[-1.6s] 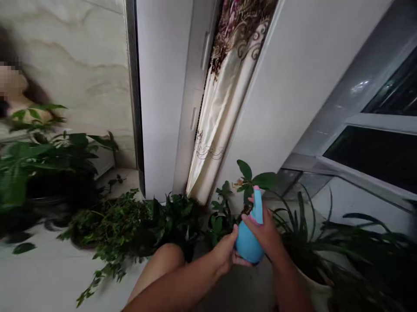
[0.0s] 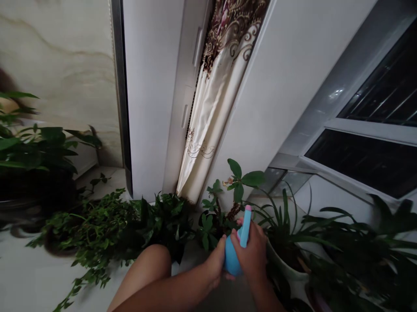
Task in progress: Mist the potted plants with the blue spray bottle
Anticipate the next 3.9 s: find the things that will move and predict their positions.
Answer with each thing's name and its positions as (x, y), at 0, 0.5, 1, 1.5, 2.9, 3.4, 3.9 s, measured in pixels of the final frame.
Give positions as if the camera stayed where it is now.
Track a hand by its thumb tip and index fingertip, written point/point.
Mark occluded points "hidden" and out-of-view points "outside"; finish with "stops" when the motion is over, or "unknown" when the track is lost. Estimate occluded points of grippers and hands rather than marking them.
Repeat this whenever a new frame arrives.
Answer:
blue spray bottle: (237, 249) (233, 258) (246, 256) hidden (239, 253) (232, 245) (227, 242)
left hand: (222, 234)/(240, 249) (219, 243)/(237, 264) (239, 240)/(244, 253) (232, 204)/(233, 205) (229, 196)/(233, 197) (233, 201)/(232, 198) (232, 202)/(231, 199)
right hand: (235, 229)/(238, 220) (233, 235)/(240, 222) (248, 237)/(258, 222) unknown

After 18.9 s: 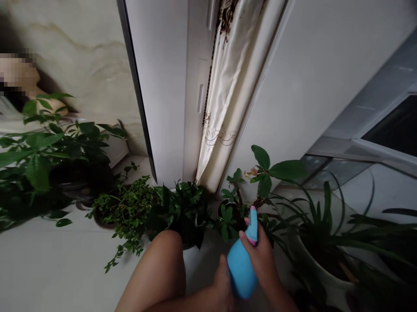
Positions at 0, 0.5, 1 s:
blue spray bottle: (243, 260) (263, 252) (262, 241)
right hand: (242, 230)/(247, 219) (267, 225)/(271, 209) (270, 218)/(281, 203)

